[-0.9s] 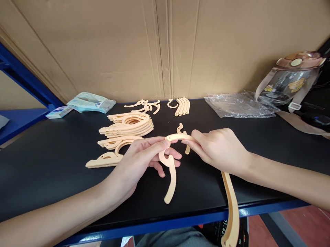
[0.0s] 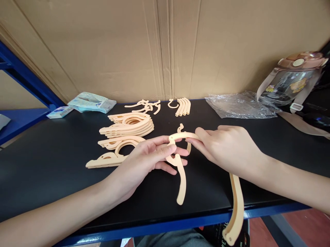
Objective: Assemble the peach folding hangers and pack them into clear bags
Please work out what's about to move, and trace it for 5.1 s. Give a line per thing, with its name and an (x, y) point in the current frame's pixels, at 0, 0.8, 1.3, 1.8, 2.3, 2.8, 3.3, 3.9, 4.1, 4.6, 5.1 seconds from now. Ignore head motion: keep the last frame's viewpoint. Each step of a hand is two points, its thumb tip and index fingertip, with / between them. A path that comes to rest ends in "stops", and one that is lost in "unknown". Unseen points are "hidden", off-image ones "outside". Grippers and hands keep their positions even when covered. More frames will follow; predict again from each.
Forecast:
peach hanger hook: hidden (226, 71) (214, 84) (192, 79) (190, 78) (196, 89) (197, 96) (208, 88) (204, 93) (185, 119) (179, 169)
peach hanger long arm: (187, 135) (186, 114) (180, 113) (175, 113) (174, 114) (179, 117) (179, 119) (182, 120) (180, 124) (179, 139) (206, 215)
peach hanger long arm: (238, 202) (231, 141) (203, 132) (207, 106) (214, 119) (212, 121) (207, 119) (214, 119) (211, 120) (204, 136) (218, 160)
peach notched hanger extension: (181, 173) (190, 151) (190, 147) (188, 157) (174, 172) (183, 166) (187, 157) (188, 153) (188, 154) (196, 159) (237, 222)
peach notched hanger extension: (188, 144) (188, 144) (188, 144) (188, 144) (188, 144) (188, 144) (189, 138) (191, 141) (192, 140) (208, 134) (212, 120)
left hand: (179, 142)/(188, 143) (167, 133)/(176, 137) (167, 135)/(175, 137) (167, 135)/(172, 138) (170, 137)/(174, 138) (174, 141)/(180, 135) (176, 142)/(177, 136) (176, 144)/(174, 139) (173, 148)/(170, 132) (180, 164)/(181, 165) (176, 180)/(200, 174)
right hand: (190, 138)/(206, 143) (220, 101)/(221, 81) (195, 125)/(195, 99) (205, 109)/(207, 89) (201, 113)/(200, 109) (198, 119)/(197, 119) (188, 149)/(195, 146) (194, 144)/(185, 141) (197, 143)/(188, 142) (204, 139)/(197, 131) (213, 126)/(206, 119)

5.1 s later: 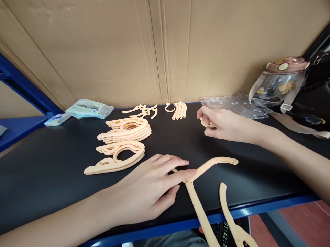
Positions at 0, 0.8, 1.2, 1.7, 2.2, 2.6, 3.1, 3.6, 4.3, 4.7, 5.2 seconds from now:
peach hanger hook: (176, 172) (161, 231) (151, 232) (153, 234) (144, 237) outside (114, 228) (118, 221) (118, 230) (118, 228) (117, 231)
peach hanger long arm: (202, 216) (193, 185) (187, 184) (191, 187) (189, 194) (161, 236) (184, 236) (175, 234) (168, 238) (166, 236) (189, 236)
peach hanger long arm: (212, 162) (167, 188) (158, 190) (161, 187) (159, 191) (159, 160) (156, 177) (155, 175) (156, 178) (156, 175) (159, 178)
peach notched hanger extension: (231, 221) (185, 157) (181, 158) (182, 158) (182, 161) (198, 216) (202, 229) (210, 234) (226, 242) (227, 240) (212, 222)
peach notched hanger extension: (205, 123) (193, 134) (190, 139) (192, 139) (188, 142) (189, 143) (188, 145) (187, 154) (187, 149) (188, 146) (189, 151)
left hand: (174, 183)/(196, 176) (175, 165)/(169, 171) (161, 155)/(160, 137) (163, 157)/(165, 145) (161, 159)/(163, 146) (165, 156)/(162, 167) (169, 147)/(162, 168) (169, 142)/(163, 163) (169, 143)/(164, 164) (169, 139)/(163, 162) (174, 145)/(166, 168)
right hand: (208, 129)/(201, 122) (191, 138)/(186, 137) (186, 142)/(182, 145) (182, 142)/(181, 139) (183, 144)/(176, 141) (180, 147)/(175, 146) (183, 137)/(177, 138) (180, 149)/(184, 153) (181, 140)/(179, 145) (180, 137)/(178, 143) (178, 145)/(185, 149)

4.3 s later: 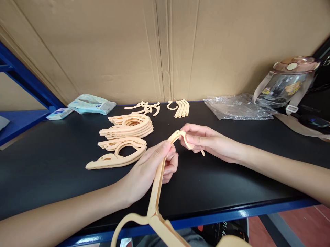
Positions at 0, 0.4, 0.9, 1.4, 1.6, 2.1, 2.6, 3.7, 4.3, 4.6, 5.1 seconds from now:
peach hanger hook: (120, 225) (120, 223) (118, 226) (125, 207) (155, 153) (148, 141) (145, 102) (193, 71) (207, 51) (191, 68) (179, 71)
peach hanger long arm: (170, 235) (168, 233) (191, 234) (190, 222) (209, 167) (195, 139) (166, 162) (166, 115) (187, 97) (183, 109) (179, 116)
peach hanger long arm: (159, 175) (158, 172) (161, 175) (168, 163) (194, 123) (189, 116) (190, 125) (200, 112) (213, 96) (206, 104) (197, 116)
peach notched hanger extension: (229, 242) (231, 240) (214, 221) (210, 216) (220, 164) (205, 134) (176, 167) (167, 126) (193, 111) (192, 120) (184, 134)
peach notched hanger extension: (192, 146) (192, 144) (194, 148) (212, 151) (217, 125) (199, 115) (191, 143) (197, 124) (206, 105) (201, 111) (189, 125)
left hand: (172, 140)/(167, 161) (172, 137)/(166, 159) (178, 143)/(168, 165) (174, 138)/(182, 158) (152, 119)/(186, 151) (183, 154)/(188, 139) (166, 132)/(180, 150) (170, 138)/(173, 137) (176, 145)/(181, 144) (176, 149)/(180, 154) (176, 153)/(188, 144)
right hand: (185, 138)/(182, 143) (183, 135)/(181, 140) (181, 142)/(187, 147) (185, 136)/(187, 145) (209, 103)/(211, 113) (212, 106)/(208, 109) (193, 145)/(191, 136) (196, 110)/(190, 123) (214, 95)/(207, 104) (206, 103)/(201, 108) (196, 114)/(190, 117)

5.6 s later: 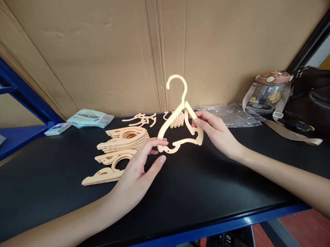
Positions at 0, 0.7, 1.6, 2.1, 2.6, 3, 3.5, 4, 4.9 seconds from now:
peach hanger hook: (180, 78) (180, 72) (212, 124) (220, 141) (231, 158) (238, 169) (244, 168) (244, 154) hidden
peach hanger long arm: (169, 121) (167, 120) (183, 155) (179, 159) (178, 146) (213, 140) (200, 132) (206, 130) (203, 133)
peach hanger long arm: (194, 117) (195, 115) (252, 185) (252, 193) (241, 195) (197, 165) (203, 165) (186, 158) (186, 158)
peach notched hanger extension: (180, 143) (176, 147) (163, 200) (156, 194) (163, 180) hidden hidden hidden hidden
peach notched hanger extension: (190, 128) (189, 144) (280, 221) (282, 246) outside (175, 156) (176, 161) (164, 165) (136, 175)
left hand: (163, 155)/(168, 145) (164, 153)/(165, 142) (179, 164)/(179, 153) (177, 162)/(167, 179) (171, 156)/(167, 165) (179, 155)/(177, 152) (177, 160)/(175, 160) (173, 159)/(175, 157) (171, 159)/(172, 159)
right hand: (194, 119)/(191, 123) (196, 117)/(189, 117) (183, 147)/(179, 149) (180, 161)/(182, 158) (181, 144)/(187, 151) (199, 119)/(199, 126) (191, 133)/(193, 132) (180, 167)/(189, 163) (181, 170)/(190, 166)

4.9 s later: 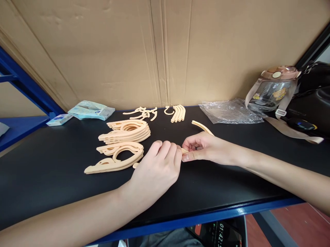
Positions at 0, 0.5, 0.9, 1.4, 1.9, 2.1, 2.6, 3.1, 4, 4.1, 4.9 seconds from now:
peach hanger hook: hidden hidden (242, 140) (233, 138) (225, 136) (221, 135) (196, 176) (163, 184) (168, 182) (167, 180) (161, 147)
peach hanger long arm: (203, 127) (209, 124) (210, 122) (190, 139) (195, 120) (186, 100) (187, 112) (189, 147) (217, 138) (223, 138) (180, 146)
peach hanger long arm: (186, 151) (186, 148) (190, 154) (205, 156) (201, 148) (195, 150) (151, 156) (160, 118) (168, 125) (169, 123) hidden
peach notched hanger extension: (136, 165) (137, 165) (138, 164) (181, 152) (176, 152) hidden hidden hidden hidden hidden hidden
left hand: (170, 152)/(172, 152) (174, 146)/(174, 145) (178, 150)/(176, 150) (182, 156)/(184, 147) (185, 155)/(184, 142) (181, 162)/(191, 153) (185, 150)/(187, 162) (178, 138)/(180, 147) (177, 143)/(171, 158) (178, 141)/(171, 156) (184, 150)/(174, 157)
right hand: (180, 162)/(189, 159) (181, 159)/(187, 148) (186, 165)/(197, 159) (191, 148)/(201, 144) (204, 129)/(212, 130) (197, 119)/(203, 116) (183, 142)/(187, 130) (181, 154)/(182, 152) (183, 150)/(186, 157) (184, 150)/(186, 156) (185, 148)/(179, 145)

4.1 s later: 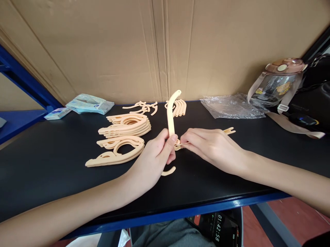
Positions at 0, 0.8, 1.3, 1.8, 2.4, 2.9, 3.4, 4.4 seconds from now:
peach hanger hook: (168, 172) (162, 140) (161, 135) (170, 151) (178, 159) (196, 97) (193, 98) (202, 94)
peach hanger long arm: (225, 132) (181, 140) (180, 137) (186, 121) (198, 128) stops
peach hanger long arm: (170, 117) hidden hidden (193, 136) (193, 136) (193, 136) (193, 136) (211, 134)
left hand: (179, 134)/(172, 149) (186, 143)/(175, 151) (184, 137)/(176, 153) (190, 152)/(179, 166) (184, 148)/(171, 168) (219, 210)/(202, 161) (260, 239)/(277, 223) (204, 141)/(200, 139)
right hand: (186, 143)/(187, 149) (187, 141)/(180, 138) (191, 138)/(181, 135) (190, 124)/(191, 128) (188, 130)/(181, 127) (204, 109)/(204, 115) (198, 109)/(196, 114) (199, 105)/(201, 111)

